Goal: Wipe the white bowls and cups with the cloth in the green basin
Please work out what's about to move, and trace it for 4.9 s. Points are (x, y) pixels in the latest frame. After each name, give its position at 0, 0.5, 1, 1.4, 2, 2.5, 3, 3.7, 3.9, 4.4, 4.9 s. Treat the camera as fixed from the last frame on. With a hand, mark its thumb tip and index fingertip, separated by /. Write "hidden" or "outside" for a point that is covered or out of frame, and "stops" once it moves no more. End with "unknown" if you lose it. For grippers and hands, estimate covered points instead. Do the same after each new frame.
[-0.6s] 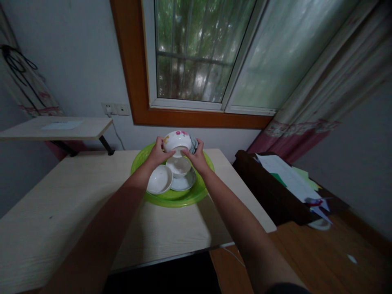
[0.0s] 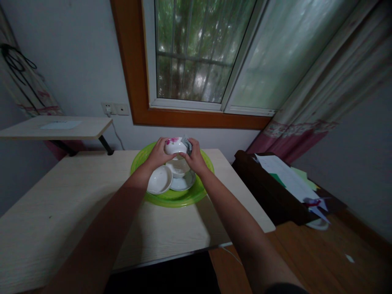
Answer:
gray-blue cloth: (187, 145) (178, 145) (187, 152) (177, 146) (190, 144) (189, 148) (193, 146) (177, 148) (174, 148) (187, 142) (180, 142)
left hand: (176, 155)/(171, 141) (174, 156)/(173, 144) (173, 153)/(167, 141) (171, 153)/(167, 141) (174, 155)/(171, 143) (174, 149)/(163, 139) (176, 153)/(167, 140) (174, 156)/(171, 146) (174, 156)/(171, 146) (175, 149)/(164, 141) (175, 153)/(167, 143)
right hand: (180, 153)/(186, 140) (178, 155)/(175, 145) (189, 149)/(187, 146) (179, 155)/(173, 151) (192, 148)/(188, 141) (181, 150)/(188, 140) (180, 152)/(193, 140) (176, 156)/(174, 146) (176, 156)/(171, 150) (190, 148)/(185, 144) (185, 150)/(179, 144)

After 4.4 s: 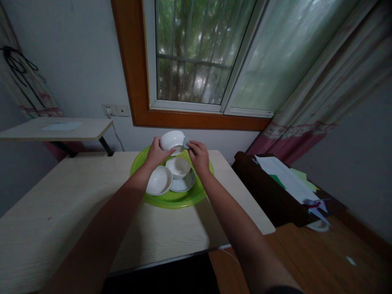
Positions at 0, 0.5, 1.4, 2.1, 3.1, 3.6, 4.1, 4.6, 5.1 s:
gray-blue cloth: (187, 144) (180, 144) (191, 147) (193, 146) (191, 145) (180, 151) (181, 151) (179, 150) (178, 149)
right hand: (190, 149)/(185, 145) (185, 152)/(179, 145) (182, 154)/(190, 140) (183, 151)/(193, 140) (187, 147)/(189, 142) (181, 154)/(179, 148) (180, 155)/(178, 150) (181, 154)/(176, 149) (179, 157)/(172, 152)

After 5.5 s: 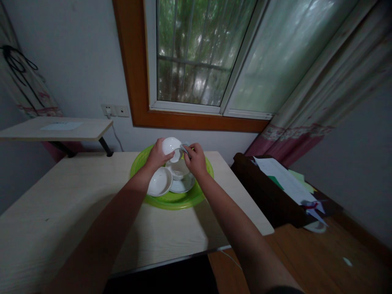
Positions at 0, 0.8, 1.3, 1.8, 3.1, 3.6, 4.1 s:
gray-blue cloth: (184, 150) (184, 154) (185, 159) (187, 160) (179, 162) (180, 159) (182, 156)
left hand: (173, 153)/(166, 141) (170, 150)/(161, 137) (171, 150)/(161, 139) (173, 151)/(165, 140) (167, 141)/(171, 141) unknown
right hand: (185, 152)/(181, 146) (183, 153)/(181, 153) (178, 155)/(185, 149) (181, 154)/(190, 151) (178, 162)/(175, 160) (177, 162)/(172, 163) (176, 157)/(178, 156)

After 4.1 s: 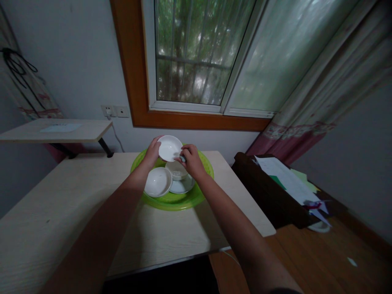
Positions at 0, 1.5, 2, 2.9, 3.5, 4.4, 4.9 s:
white bowl with pink flowers: hidden (177, 149) (162, 149) (161, 156) (156, 161) stops
small white bowl: (176, 170) (176, 170) (177, 168) (183, 161) (177, 158) (169, 147) (168, 151)
gray-blue cloth: (182, 157) (175, 160) (185, 164) (198, 169) (190, 170) (185, 161) (171, 156)
right hand: (176, 157)/(178, 157) (179, 162)/(178, 163) (185, 165)/(190, 161) (195, 159)/(194, 157) (189, 157)/(187, 156) (184, 144)/(183, 149) (174, 140)/(173, 145)

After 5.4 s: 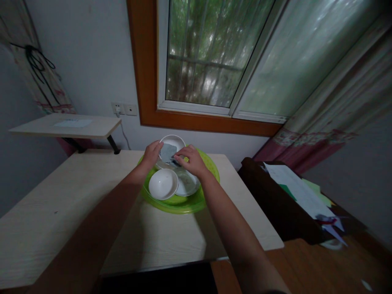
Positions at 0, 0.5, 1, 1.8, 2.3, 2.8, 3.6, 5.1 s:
gray-blue cloth: (169, 153) (171, 155) (188, 151) (169, 150) (175, 151) (167, 152) (166, 157) (175, 152)
right hand: (173, 157)/(174, 158) (177, 155)/(177, 155) (198, 139)/(197, 147) (160, 172)/(160, 156) (163, 166)/(171, 157) (160, 173)/(161, 157) (162, 171)/(162, 160) (163, 169)/(168, 155)

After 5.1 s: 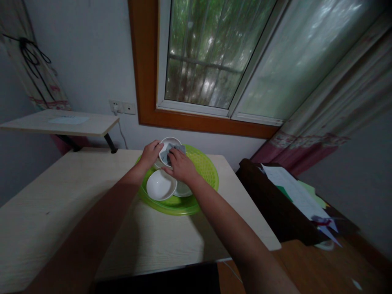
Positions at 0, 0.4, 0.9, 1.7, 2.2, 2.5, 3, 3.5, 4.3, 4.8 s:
gray-blue cloth: (175, 152) (170, 154) (167, 151) (166, 158) (165, 153) (170, 151) (165, 157) (169, 152) (164, 152) (171, 151)
left hand: (163, 144)/(162, 149) (162, 143)/(161, 147) (164, 145)/(163, 149) (163, 144)/(162, 149) (162, 143)/(162, 143) (162, 143)/(162, 144) (160, 143)/(160, 140) (161, 144)/(161, 141) (160, 143)/(162, 143) (166, 146)/(167, 148)
right hand: (162, 169)/(167, 154) (162, 165)/(170, 162) (158, 173)/(160, 155) (164, 168)/(167, 165) (166, 162)/(165, 160) (166, 161)/(170, 156) (161, 167)/(161, 153) (166, 162)/(165, 159) (160, 171)/(161, 156) (161, 168)/(166, 151)

